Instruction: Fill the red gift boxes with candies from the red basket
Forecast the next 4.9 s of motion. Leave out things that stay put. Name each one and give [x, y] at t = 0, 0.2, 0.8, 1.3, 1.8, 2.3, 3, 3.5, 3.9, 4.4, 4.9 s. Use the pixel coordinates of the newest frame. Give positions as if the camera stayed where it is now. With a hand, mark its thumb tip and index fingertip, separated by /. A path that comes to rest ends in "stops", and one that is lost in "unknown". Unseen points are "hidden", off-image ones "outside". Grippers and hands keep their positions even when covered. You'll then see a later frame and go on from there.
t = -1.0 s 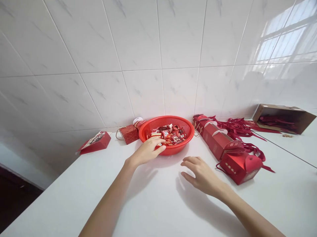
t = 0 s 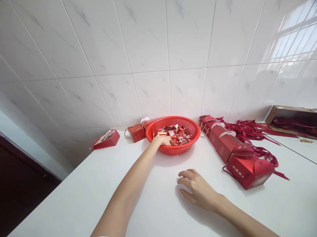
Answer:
left hand: [167, 149]/[172, 149] [167, 149]/[172, 149] [167, 150]/[170, 150] [167, 150]/[171, 150] [167, 150]/[171, 151] [172, 149]/[175, 152] [177, 145]/[178, 143] [178, 142]/[177, 144] [172, 149]/[177, 151] [177, 145]/[175, 145] [178, 132]/[175, 134]

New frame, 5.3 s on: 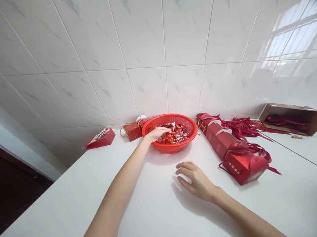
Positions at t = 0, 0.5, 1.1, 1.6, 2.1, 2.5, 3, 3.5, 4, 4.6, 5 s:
left hand: [172, 130]/[171, 132] [167, 144]/[172, 139] [166, 146]/[172, 141] [168, 149]/[173, 142] [170, 151]/[174, 141] [171, 153]/[176, 142] [171, 152]/[173, 147] [174, 154]/[175, 145] [170, 148]/[172, 147] [169, 137]/[171, 135] [165, 144]/[169, 147]
right hand: [180, 177]/[175, 177] [174, 135]/[173, 135] [176, 145]/[169, 139] [175, 146]/[175, 141] [177, 149]/[174, 146] [176, 147]/[175, 145] [176, 138]/[177, 137] [180, 134]/[177, 132] [179, 133]/[176, 132] [169, 137]/[171, 138] [177, 141]/[173, 144]

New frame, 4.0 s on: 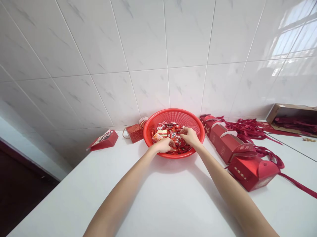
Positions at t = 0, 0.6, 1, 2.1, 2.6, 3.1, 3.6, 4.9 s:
left hand: [172, 151]/[175, 149] [172, 139]/[174, 137] [168, 147]/[171, 150] [168, 149]/[172, 148] [177, 141]/[177, 137] [175, 135]/[173, 137] [174, 139]/[175, 138] [174, 130]/[173, 130]
right hand: [182, 135]/[179, 134] [172, 139]/[174, 140] [180, 144]/[175, 146] [179, 145]/[177, 144] [173, 132]/[178, 137] [174, 128]/[176, 133] [174, 128]/[178, 133] [175, 130]/[181, 129]

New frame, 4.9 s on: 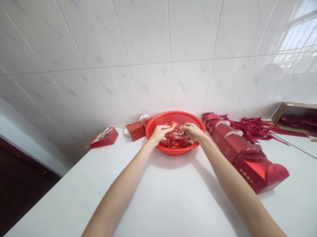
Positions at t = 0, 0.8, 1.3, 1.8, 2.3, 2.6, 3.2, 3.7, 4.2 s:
handful of wrapped candies: [184, 130] [187, 126] [191, 126] stops
left hand: [177, 129]/[175, 128] [180, 135]/[180, 134] [192, 145]/[188, 144] [177, 137]/[176, 136] [179, 124]/[179, 120] [188, 138]/[186, 138] [181, 140]/[183, 141] [182, 133]/[184, 129] [176, 127]/[178, 120]
right hand: [177, 129]/[184, 127] [179, 123]/[185, 125] [187, 118]/[189, 119] [184, 119]/[186, 120] [184, 119]/[188, 120] [190, 117]/[193, 118] [190, 117]/[192, 118] [190, 118]/[191, 117] [187, 118]/[189, 118]

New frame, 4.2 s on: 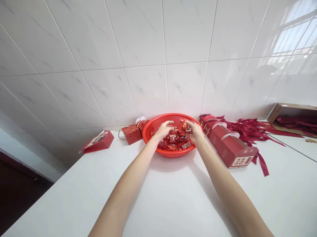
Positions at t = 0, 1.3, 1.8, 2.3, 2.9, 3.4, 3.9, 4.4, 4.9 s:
red gift box with cartoon wedding couple: [99, 142] [99, 142] [99, 142] [102, 141] [124, 164] [157, 178] [166, 183] [170, 188] [171, 190]
handful of wrapped candies: [187, 127] [184, 132] [182, 131] [180, 132] [173, 131] [171, 146] [179, 140] [168, 152] [176, 156]
right hand: [184, 121]/[186, 121] [178, 126]/[182, 125] [177, 128]/[181, 126] [175, 127]/[179, 126] [169, 128]/[171, 126] [169, 153]/[171, 146] [175, 146]/[175, 142] [165, 163]/[162, 159] [172, 167]/[171, 166]

